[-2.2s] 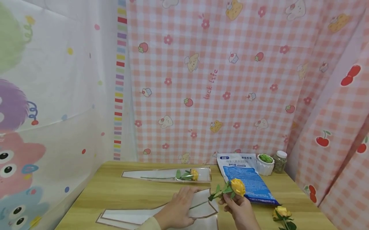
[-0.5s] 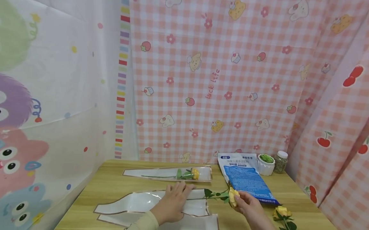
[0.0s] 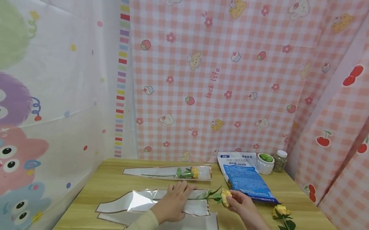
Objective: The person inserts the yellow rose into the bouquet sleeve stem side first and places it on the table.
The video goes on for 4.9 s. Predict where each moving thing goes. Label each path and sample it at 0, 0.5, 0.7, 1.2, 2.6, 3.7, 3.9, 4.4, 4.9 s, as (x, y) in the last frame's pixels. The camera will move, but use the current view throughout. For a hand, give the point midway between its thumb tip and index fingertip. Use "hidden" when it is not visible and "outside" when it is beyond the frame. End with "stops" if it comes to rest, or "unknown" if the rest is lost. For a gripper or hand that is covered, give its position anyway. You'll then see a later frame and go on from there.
yellow rose: (209, 198) (203, 199) (200, 199) (195, 200) (190, 200) (170, 195) (169, 196) (184, 193) (183, 188)
clear bouquet sleeve: (155, 201) (153, 202) (153, 202) (153, 201) (157, 200) (160, 200) (161, 201) (164, 194) (169, 190)
left hand: (189, 196) (188, 195) (188, 194) (189, 195) (194, 194) (196, 195) (196, 196) (187, 189) (171, 184)
right hand: (223, 189) (220, 193) (219, 192) (216, 198) (209, 191) (198, 196) (200, 195) (206, 187) (213, 182)

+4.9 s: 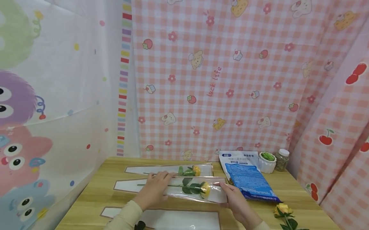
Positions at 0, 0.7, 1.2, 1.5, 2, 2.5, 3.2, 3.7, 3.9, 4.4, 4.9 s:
clear bouquet sleeve: (164, 218) (164, 218) (164, 218) (164, 218) (164, 218) (164, 218) (164, 222) (166, 223) (167, 223) (178, 223) (185, 222)
left hand: (173, 182) (151, 185) (145, 186) (142, 186) (144, 192) (142, 213) (142, 215) (142, 217) (146, 216) (184, 210) (188, 210)
right hand: (215, 180) (214, 179) (212, 181) (211, 182) (222, 182) (211, 217) (210, 218) (213, 210) (213, 208) (211, 206) (214, 193)

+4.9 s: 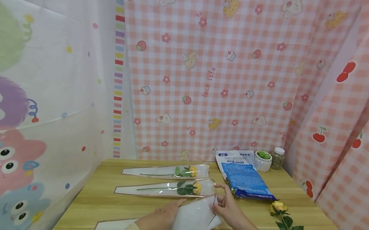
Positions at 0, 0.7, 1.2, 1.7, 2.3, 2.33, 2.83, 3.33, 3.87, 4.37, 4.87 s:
clear bouquet sleeve: (174, 220) (171, 214) (166, 212) (166, 207) (166, 211) (165, 211) (159, 216) (160, 214) (157, 211) stops
yellow rose: (284, 221) (284, 221) (284, 221) (284, 221) (284, 221) (284, 221) (284, 221) (284, 221) (282, 223) (281, 217) (280, 210)
left hand: (184, 210) (179, 206) (178, 201) (167, 200) (170, 202) (173, 203) (189, 205) (185, 204) (182, 202) stops
right hand: (210, 193) (208, 197) (203, 206) (206, 203) (204, 205) (204, 205) (204, 206) (217, 198) (272, 210) unknown

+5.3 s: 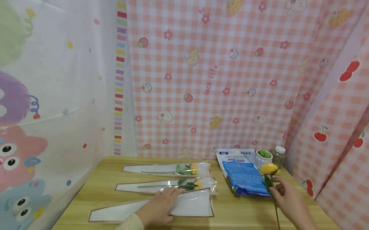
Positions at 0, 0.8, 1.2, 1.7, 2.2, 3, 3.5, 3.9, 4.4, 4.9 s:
yellow rose: (272, 190) (262, 173) (255, 176) (244, 182) (234, 184) (226, 186) (217, 189) (208, 190) (201, 193) (192, 199)
left hand: (180, 199) (179, 201) (180, 200) (181, 196) (180, 194) (179, 194) stops
right hand: (266, 181) (265, 162) (260, 164) (248, 170) (241, 175) (247, 175) (235, 178) (230, 177) (222, 180) (217, 184)

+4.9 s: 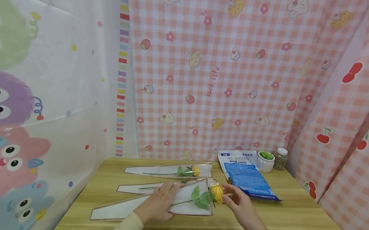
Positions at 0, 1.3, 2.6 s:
yellow rose: (194, 201) (187, 203) (179, 208)
right hand: (219, 186) (212, 192) (206, 192)

